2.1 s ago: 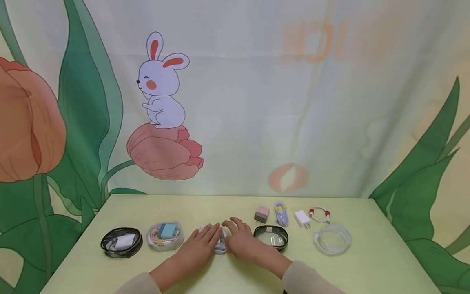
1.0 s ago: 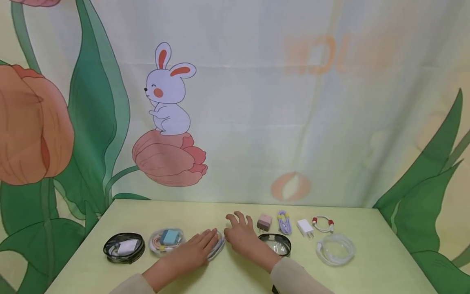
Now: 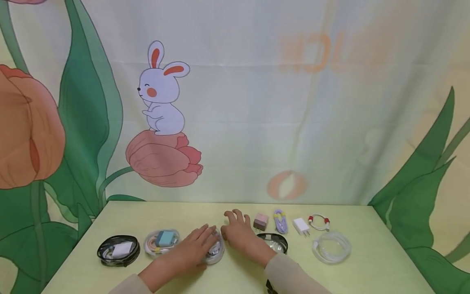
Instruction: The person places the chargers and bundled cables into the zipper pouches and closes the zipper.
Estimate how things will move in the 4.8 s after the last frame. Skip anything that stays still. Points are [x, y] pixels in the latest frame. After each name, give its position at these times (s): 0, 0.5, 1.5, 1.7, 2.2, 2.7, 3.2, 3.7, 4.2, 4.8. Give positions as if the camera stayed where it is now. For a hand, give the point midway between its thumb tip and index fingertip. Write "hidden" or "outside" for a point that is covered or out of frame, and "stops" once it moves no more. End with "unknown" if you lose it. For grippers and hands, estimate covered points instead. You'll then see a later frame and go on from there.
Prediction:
white charger: hidden hidden hidden [214, 243] hidden hidden hidden hidden hidden [206, 237]
clear pouch with white zipper: [211, 247] [212, 245] [210, 246] [210, 247] [212, 244] [212, 243] [212, 242] [210, 242] [208, 241] [205, 239]
left hand: [211, 239] [210, 237] [209, 233] [207, 234] [207, 233] [208, 231] [209, 233] [209, 231] [213, 229] [241, 234]
right hand: [222, 227] [223, 230] [223, 244] [225, 234] [227, 232] [224, 241] [221, 239] [233, 231] [249, 225] [269, 219]

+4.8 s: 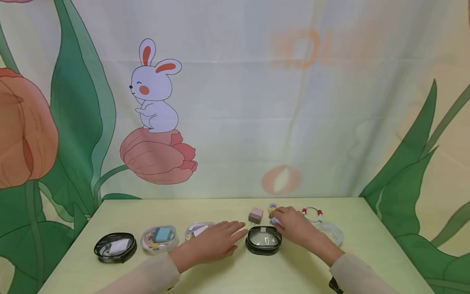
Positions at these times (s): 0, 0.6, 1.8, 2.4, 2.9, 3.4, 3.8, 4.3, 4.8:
bundled purple cable: [273, 213] [275, 215] [274, 214] [270, 211] [267, 212] [267, 212] [269, 213] [271, 217] [271, 227]
left hand: [237, 228] [256, 228] [255, 229] [256, 234] [254, 232] [255, 232] [254, 231] stops

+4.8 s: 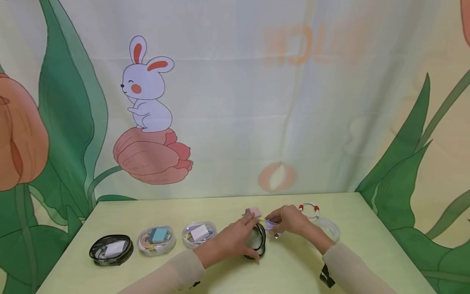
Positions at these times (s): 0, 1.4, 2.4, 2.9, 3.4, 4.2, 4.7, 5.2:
bundled purple cable: [269, 225] [259, 244] [259, 244] [259, 244] [259, 244] hidden hidden hidden
pink charger: [253, 213] [253, 213] [255, 213] [257, 213] [257, 222] [248, 236] [254, 238] [254, 238]
left hand: [252, 226] [247, 224] [247, 225] [248, 225] [246, 222] [240, 225] [250, 226] [241, 234]
right hand: [260, 217] [252, 209] [246, 206] [248, 206] [248, 216] [246, 230] [257, 217] [257, 216]

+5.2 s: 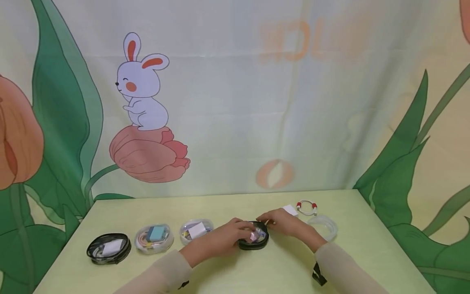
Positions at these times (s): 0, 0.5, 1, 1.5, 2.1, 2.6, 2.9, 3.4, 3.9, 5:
clear pouch with black zipper: [253, 235] [250, 237] [248, 239] [248, 239] [248, 239] [248, 239] [247, 239] [248, 239] [248, 239] [243, 226]
left hand: [239, 232] [242, 231] [240, 232] [240, 231] [240, 231] [240, 233] [239, 231] [239, 233] [239, 234] [237, 221]
right hand: [255, 214] [253, 222] [252, 224] [253, 224] [252, 225] [253, 225] [251, 224] [252, 223] [255, 225] [250, 213]

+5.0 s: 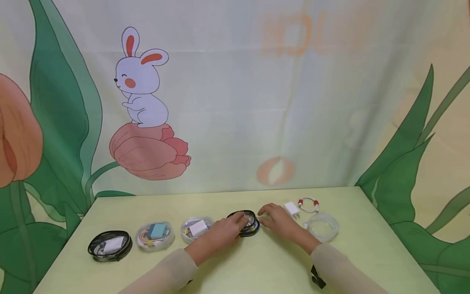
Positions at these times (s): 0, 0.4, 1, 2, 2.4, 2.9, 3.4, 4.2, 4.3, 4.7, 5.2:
right hand: [251, 210] [251, 213] [254, 217] [254, 217] [254, 218] [255, 217] [253, 223] [250, 218] [249, 215] [245, 224] [249, 216]

